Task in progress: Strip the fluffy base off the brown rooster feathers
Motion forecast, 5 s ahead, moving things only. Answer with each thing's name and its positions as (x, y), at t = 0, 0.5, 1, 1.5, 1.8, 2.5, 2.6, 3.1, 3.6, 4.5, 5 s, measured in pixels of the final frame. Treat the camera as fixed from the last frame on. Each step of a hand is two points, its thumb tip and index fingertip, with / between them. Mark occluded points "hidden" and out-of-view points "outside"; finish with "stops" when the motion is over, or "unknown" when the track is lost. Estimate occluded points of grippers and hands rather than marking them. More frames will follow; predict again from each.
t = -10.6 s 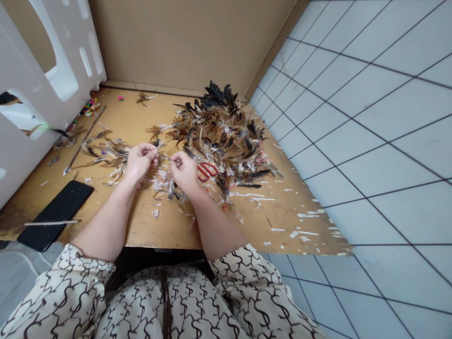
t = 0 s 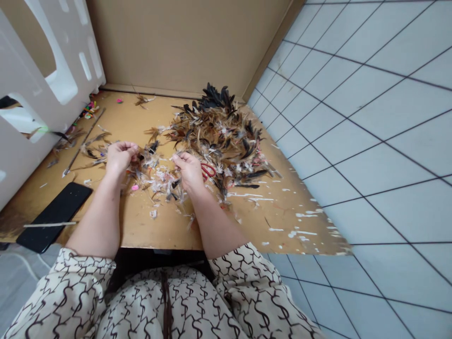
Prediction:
brown feather with pale fluff: hidden (144, 162) (162, 152) (168, 157) (168, 160) (166, 160) (166, 160) (166, 161) (166, 160) (172, 155) hidden
left hand: (140, 147)/(138, 149) (146, 165)/(145, 165) (165, 155)/(158, 157) (168, 162)/(163, 163) (167, 165)/(165, 165) (170, 162)/(163, 159) (170, 162)/(164, 160) (167, 164)/(162, 161) (166, 164)/(162, 157) (150, 156)/(145, 164) (149, 156)/(148, 159)
right hand: (170, 153)/(177, 161) (164, 157)/(171, 164) (163, 157)/(170, 164) (166, 157)/(172, 162) (165, 158)/(171, 163) (164, 159)/(170, 163) (164, 160)/(170, 163) (161, 161)/(169, 161) (160, 160)/(166, 163) (167, 156)/(173, 163) (163, 158)/(169, 164)

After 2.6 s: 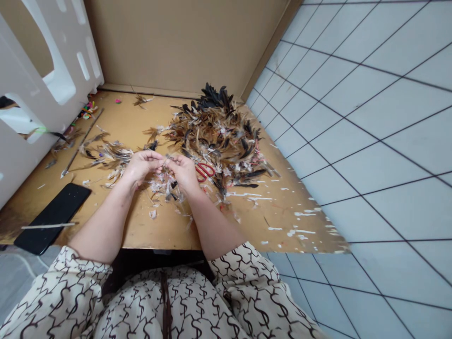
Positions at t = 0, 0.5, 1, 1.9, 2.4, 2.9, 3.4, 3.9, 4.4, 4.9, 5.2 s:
brown feather with pale fluff: hidden hidden hidden (144, 157) (145, 153) (158, 153) (163, 158) (165, 159) (172, 157) hidden hidden
left hand: (169, 162)/(163, 160) (166, 164)/(161, 161) (165, 164)/(161, 157) (149, 157)/(144, 164) (148, 156)/(147, 160) (160, 151)/(154, 152) (165, 154)/(160, 155) (165, 155)/(162, 155) (150, 149)/(147, 149) (150, 160)/(157, 160) (148, 158)/(152, 161)

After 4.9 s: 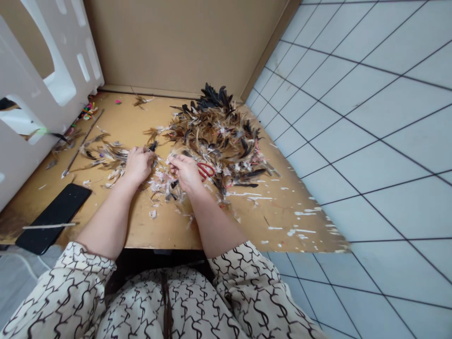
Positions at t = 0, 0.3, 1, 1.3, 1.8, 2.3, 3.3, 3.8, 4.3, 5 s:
brown feather with grey fluffy base: (151, 158) (151, 159) (164, 158) (167, 156) (165, 157) (166, 162) (171, 156) (169, 155) (176, 153) (174, 154)
left hand: (150, 160)/(157, 160) (148, 159)/(152, 161) (168, 156)/(163, 156) (170, 159)/(163, 158) (167, 161)/(161, 156) (166, 157)/(159, 156) (171, 157)/(166, 159) (170, 156)/(165, 158) (169, 149)/(166, 157) (175, 157)/(169, 160)

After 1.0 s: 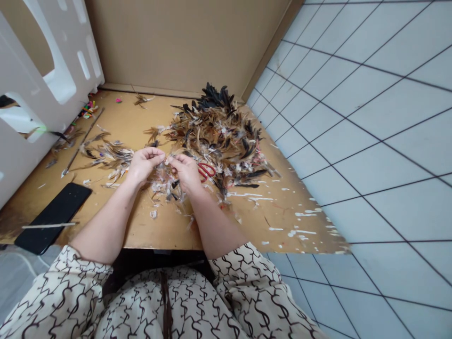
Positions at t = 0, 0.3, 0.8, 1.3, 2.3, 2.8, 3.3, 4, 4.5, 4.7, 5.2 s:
brown feather with grey fluffy base: (165, 158) (168, 156) (165, 157) (167, 162) (172, 155) (170, 154) (178, 153) (175, 154) stops
left hand: (170, 156)/(164, 155) (171, 159)/(164, 157) (168, 161)/(162, 156) (167, 157)/(160, 155) (172, 157)/(167, 159) (171, 156)/(166, 158) (170, 149)/(167, 156) (177, 156)/(170, 160) (176, 159)/(171, 162) (174, 159)/(170, 162) (169, 159)/(167, 160)

